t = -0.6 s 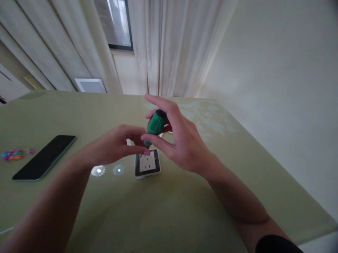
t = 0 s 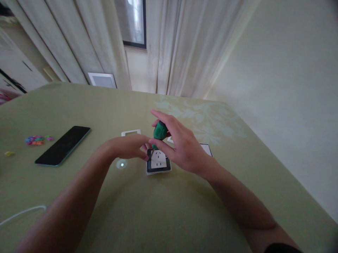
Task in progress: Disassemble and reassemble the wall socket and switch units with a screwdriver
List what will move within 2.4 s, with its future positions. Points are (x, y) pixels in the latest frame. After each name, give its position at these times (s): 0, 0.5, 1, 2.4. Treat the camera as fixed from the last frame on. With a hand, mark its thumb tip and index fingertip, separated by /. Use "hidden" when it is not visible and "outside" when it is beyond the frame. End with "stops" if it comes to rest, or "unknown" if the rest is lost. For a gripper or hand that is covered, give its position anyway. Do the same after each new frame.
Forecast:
green-handled screwdriver: (158, 137) (168, 144) (167, 148) (171, 152)
socket module with dark rim: (158, 160) (166, 166) (170, 171) (170, 175)
white socket back box: (158, 165) (166, 171) (171, 176) (170, 178)
left hand: (148, 159)/(152, 156) (156, 163)/(161, 160) (167, 182)/(169, 169) (161, 184)/(164, 175)
right hand: (154, 138)/(149, 112) (158, 134)/(164, 135) (164, 145)/(158, 145) (163, 156)/(159, 152)

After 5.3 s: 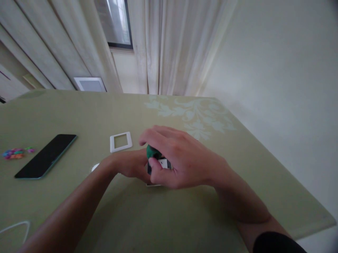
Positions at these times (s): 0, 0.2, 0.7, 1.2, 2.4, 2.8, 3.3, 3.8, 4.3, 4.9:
green-handled screwdriver: (153, 153) (157, 147) (157, 151) (156, 148) (172, 142) (172, 141) (175, 139) (178, 139) (173, 141) (174, 140)
left hand: (152, 179)/(160, 169) (152, 181)/(157, 170) (153, 178)/(159, 167) (154, 161)/(155, 165) (170, 159)/(173, 162) (171, 159)/(174, 162) (170, 159)/(174, 161) (170, 161)/(174, 160) stops
right hand: (148, 160)/(142, 151) (149, 148)/(150, 148) (152, 157)/(140, 140) (140, 156)/(138, 135) (165, 139)/(163, 136) (166, 138)/(164, 135) (168, 138)/(166, 134) (170, 136)/(168, 132) (166, 139)/(164, 136) (168, 138)/(165, 135)

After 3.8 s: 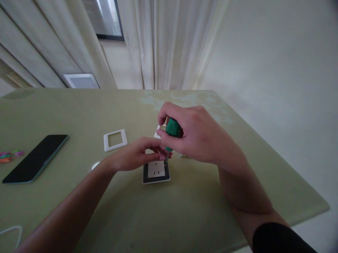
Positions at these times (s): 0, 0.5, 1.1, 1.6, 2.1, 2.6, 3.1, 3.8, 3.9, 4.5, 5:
left hand: (167, 158)/(171, 156) (169, 159)/(171, 159) (167, 158)/(171, 158) (168, 157)/(171, 157) (168, 158)/(171, 157) (168, 160)/(170, 160) (169, 161)/(171, 160) (164, 164)/(170, 162) (164, 165)/(170, 161) (167, 160)/(170, 160) (165, 161)/(170, 160)

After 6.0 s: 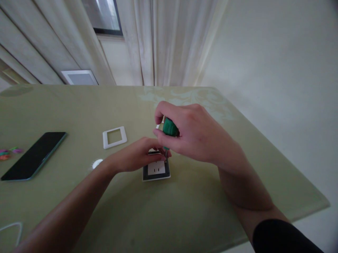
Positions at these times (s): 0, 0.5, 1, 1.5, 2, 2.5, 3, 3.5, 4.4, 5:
green-handled screwdriver: (169, 133) (170, 131) (169, 132) (170, 132) (173, 131) (181, 123) (157, 133) (151, 132) (154, 133) (154, 138)
socket module with dark rim: (156, 167) (155, 165) (157, 165) (157, 165) (156, 168) (155, 157) (160, 159) (160, 159) (159, 162) (159, 163)
white socket back box: (156, 171) (156, 171) (156, 171) (157, 171) (157, 173) (156, 163) (159, 164) stops
left hand: (166, 157)/(169, 157) (157, 172)/(163, 155) (155, 176)/(163, 158) (152, 174)/(164, 158) (153, 182)/(163, 159) (155, 169)/(160, 152) (153, 173)/(163, 153) (152, 174)/(159, 156) (153, 176)/(160, 158) (154, 178)/(164, 152)
right hand: (161, 131)/(158, 127) (162, 128)/(158, 123) (161, 129)/(156, 126) (161, 128)/(158, 125) (165, 127)/(162, 123) (172, 113)/(176, 112) (147, 132)/(149, 130) (141, 134)/(141, 131) (145, 134)/(147, 129) (145, 138)/(132, 129)

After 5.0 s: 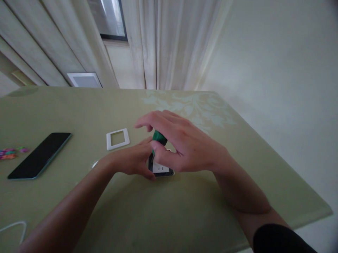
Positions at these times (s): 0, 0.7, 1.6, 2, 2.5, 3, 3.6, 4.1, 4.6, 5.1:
green-handled screwdriver: (158, 141) (165, 136) (175, 130) (173, 133) (178, 127) (167, 126) (181, 112) (220, 100) (190, 130) (182, 153)
socket module with dark rim: (161, 165) hidden (157, 159) (155, 164) (156, 157) (156, 152) (153, 144) (126, 123) (107, 140) (106, 142)
white socket back box: (162, 169) hidden (158, 164) (157, 168) (158, 163) (157, 158) (157, 155) stops
right hand: (150, 141)/(138, 132) (154, 129)/(164, 132) (165, 122)/(172, 125) (162, 124)/(170, 128) (168, 117)/(177, 121) (157, 121)/(162, 123) (176, 98)/(180, 107) (234, 85)/(222, 85) (216, 103)/(202, 113) (205, 137)/(195, 142)

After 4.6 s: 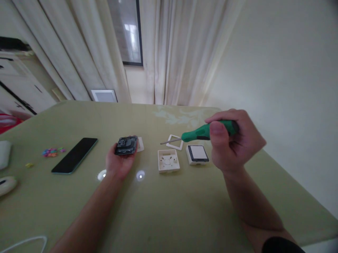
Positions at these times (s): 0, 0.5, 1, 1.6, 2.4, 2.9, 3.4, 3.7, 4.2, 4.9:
green-handled screwdriver: (200, 134) (190, 158) (175, 178) (173, 183) (174, 184) stops
socket module with dark rim: (126, 145) (125, 147) (127, 148) (130, 151) (134, 151) (133, 150) (134, 147) (145, 152) (149, 158) (146, 161)
right hand: (214, 120)/(207, 125) (210, 145)/(202, 150) (192, 160)/(187, 167) (187, 163)/(183, 171) stops

